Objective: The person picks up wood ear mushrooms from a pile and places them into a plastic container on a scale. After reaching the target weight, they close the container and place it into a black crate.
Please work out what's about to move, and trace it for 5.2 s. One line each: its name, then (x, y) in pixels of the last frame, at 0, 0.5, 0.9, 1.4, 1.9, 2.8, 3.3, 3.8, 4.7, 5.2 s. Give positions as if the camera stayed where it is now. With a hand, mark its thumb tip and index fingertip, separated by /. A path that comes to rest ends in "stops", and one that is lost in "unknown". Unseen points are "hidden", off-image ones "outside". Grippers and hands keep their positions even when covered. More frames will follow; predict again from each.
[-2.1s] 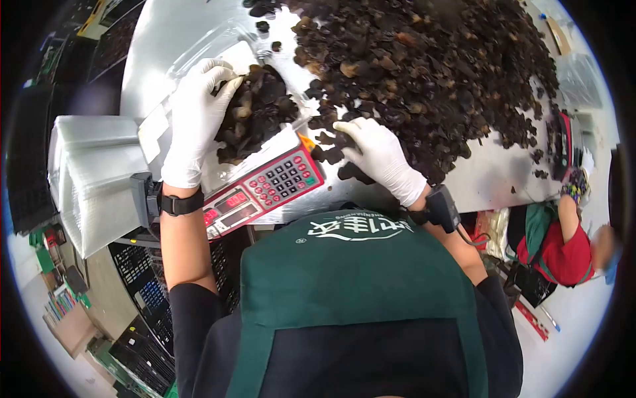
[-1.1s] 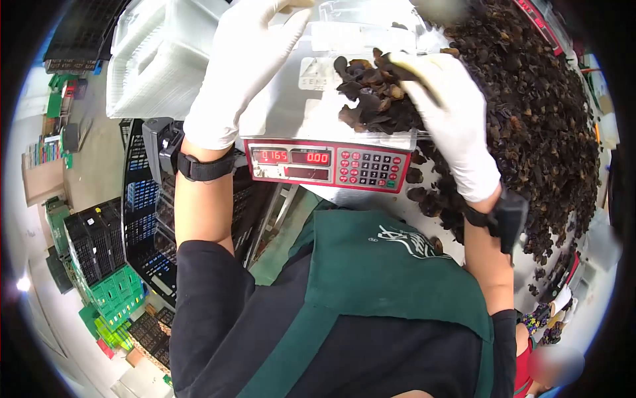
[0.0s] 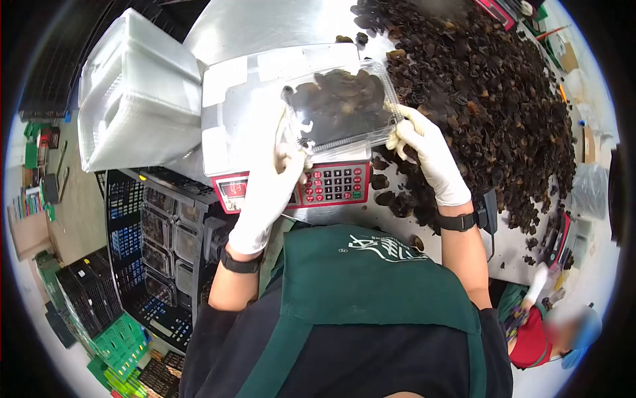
clear plastic clamshell container: (338, 107) (268, 150) (148, 278) (156, 285) hidden hidden hidden hidden hidden hidden
handful of wood ear mushrooms: hidden hidden hidden hidden hidden (420, 198) (439, 195) (292, 111) (317, 124) (317, 124)
left hand: (302, 154)/(279, 109) (190, 243)/(171, 198) (141, 312)/(131, 300) (160, 292)/(156, 287) (114, 128)/(114, 117) (317, 154)/(323, 150) (313, 168)/(322, 144) (258, 128)/(269, 93) (297, 114)/(304, 98) (284, 116)/(293, 94)
right hand: (398, 126)/(387, 109) (316, 185)/(303, 154) (327, 176)/(310, 169) (349, 179)/(335, 175) (403, 197)/(388, 188) (423, 209)/(430, 194) (449, 196)/(454, 185) (297, 149)/(277, 112) (441, 184)/(439, 175) (407, 247)/(417, 226)

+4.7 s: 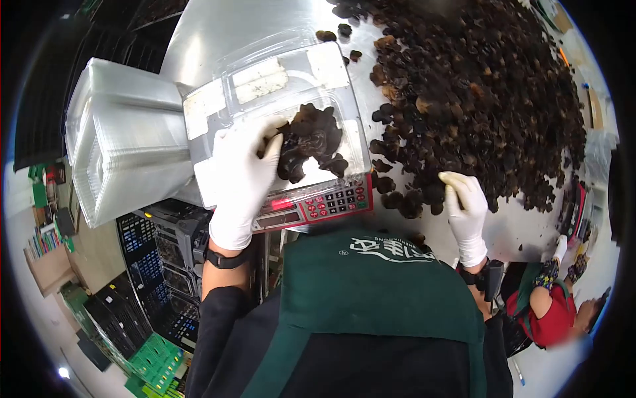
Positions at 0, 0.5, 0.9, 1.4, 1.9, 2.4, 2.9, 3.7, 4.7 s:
handful of wood ear mushrooms: hidden hidden (439, 204) (426, 176) (423, 158) (323, 149) (324, 147) (303, 141) (304, 151)
left hand: (280, 138)/(283, 121) (267, 143)/(272, 117) (264, 149)/(261, 118) (268, 158)/(265, 129) (249, 164)/(244, 135) (300, 170)/(289, 132) (296, 160)/(289, 141) (247, 182)/(238, 171) (244, 175)/(235, 161)
right hand: (449, 185)/(445, 177) (420, 248)/(428, 226) (433, 217)/(448, 202) (425, 185)/(429, 178) (426, 145)/(408, 139) (315, 116)/(298, 120) (312, 123)/(295, 132) (296, 136)/(273, 124) (299, 149)/(289, 134)

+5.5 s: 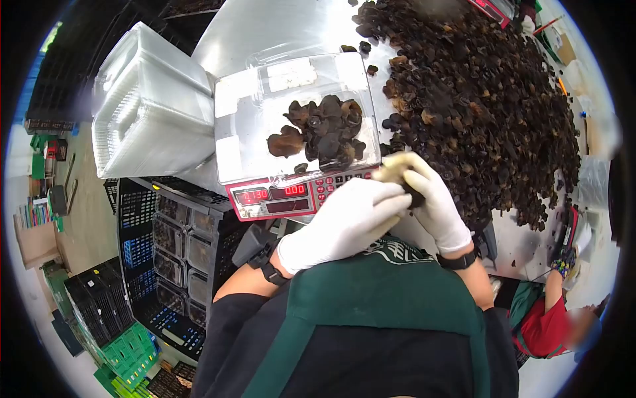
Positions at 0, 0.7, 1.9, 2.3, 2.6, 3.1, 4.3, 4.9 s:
small clump of wood ear mushrooms: hidden hidden (440, 172) (347, 121) (307, 132) (307, 134) hidden hidden
small clump of wood ear mushrooms: hidden hidden hidden hidden hidden (425, 159) (336, 143) (311, 145)
left hand: (395, 218)/(408, 203) (318, 147)/(344, 109) (303, 140)/(299, 127) (269, 148)/(267, 137) (264, 156)/(262, 143) (249, 146)/(247, 136) (264, 172)/(253, 150) (337, 214)/(338, 204)
right hand: (406, 172)/(387, 167) (474, 258)/(475, 256) (455, 163)/(449, 150) (340, 136)/(333, 109) (292, 158)/(283, 124) (429, 162)/(428, 150) (355, 133)/(339, 116) (387, 172)/(372, 151)

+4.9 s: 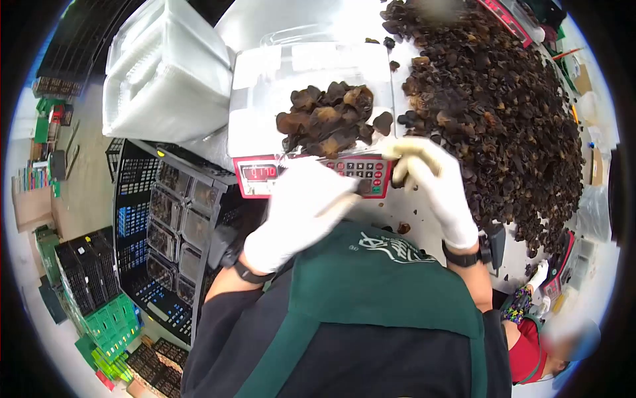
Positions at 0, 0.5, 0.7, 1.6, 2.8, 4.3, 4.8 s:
clear plastic clamshell container: (320, 101) (320, 101) (324, 98) (316, 110) (329, 118) hidden hidden
left hand: (350, 197)/(353, 186) (341, 149)/(351, 100) (334, 143)/(338, 90) (252, 99)/(259, 71) (276, 160)/(263, 122) (142, 100)/(142, 87) (125, 75)/(123, 62)
right hand: (404, 162)/(391, 139) (413, 147)/(410, 129) (388, 130)/(390, 107) (338, 169)/(331, 152) (379, 135)/(369, 115) (469, 201)/(446, 191) (460, 248)/(448, 246)

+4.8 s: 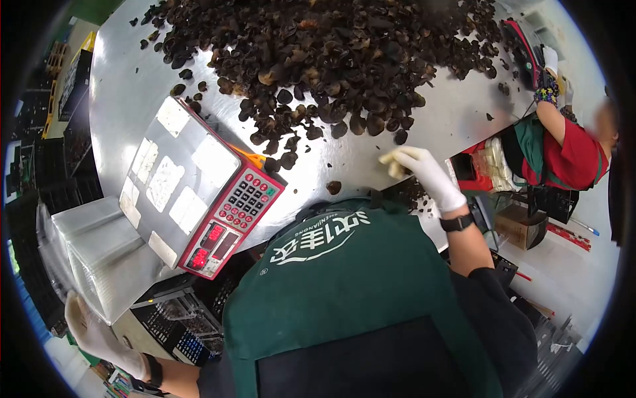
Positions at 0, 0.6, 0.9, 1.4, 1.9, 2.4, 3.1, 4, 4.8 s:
clear plastic clamshell container: (58, 254) (162, 175) (160, 173) (167, 170) stops
single wood ear mushroom piece: hidden hidden (281, 110) (320, 114) hidden hidden hidden hidden hidden
handful of wood ear mushrooms: hidden hidden hidden hidden hidden (365, 84) (319, 63) (185, 175) (192, 175)
left hand: (81, 297)/(74, 292) (198, 206)/(184, 188) (198, 215)/(184, 193) (191, 213)/(180, 195) (194, 207)/(187, 189) (207, 207)/(200, 187) (169, 217)/(155, 203) (190, 210)/(144, 196) (186, 213)/(163, 189)
right hand: (396, 153)/(383, 163) (326, 135)/(318, 113) (287, 127)/(280, 116) (321, 117)/(312, 118) (423, 139)/(430, 102) (360, 88)/(362, 74) (315, 39)/(300, 47) (181, 223)/(175, 198) (323, 51)/(324, 44)

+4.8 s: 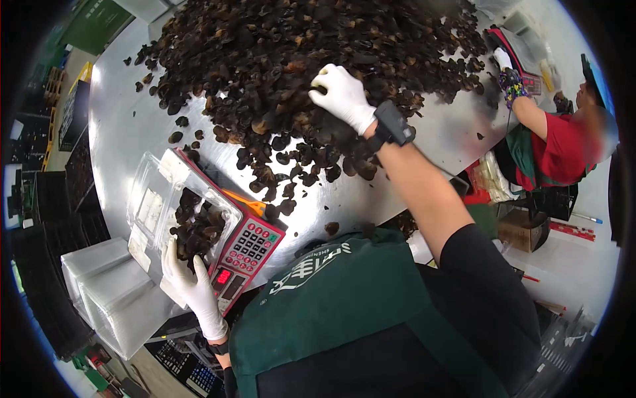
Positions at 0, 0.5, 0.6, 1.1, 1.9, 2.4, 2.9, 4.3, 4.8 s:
large handful of wood ear mushrooms: (320, 92) (305, 99) (286, 108) (181, 202) (185, 219) (180, 223) (178, 233) (163, 259) (163, 259)
left hand: (195, 260)/(171, 240) (196, 260)/(172, 241) (197, 261)/(171, 241) (167, 242)/(143, 227) (184, 222)/(180, 212) (184, 225)/(181, 222) (183, 240)/(177, 233) (174, 248)/(171, 238) (174, 210)/(164, 204)
right hand: (312, 95)/(313, 88) (301, 82)/(289, 84) (285, 87)/(269, 93) (173, 166)/(167, 184) (182, 194)/(178, 205) (183, 194)/(174, 207) (177, 206)/(174, 219) (416, 174)/(417, 174) (418, 185)/(416, 178)

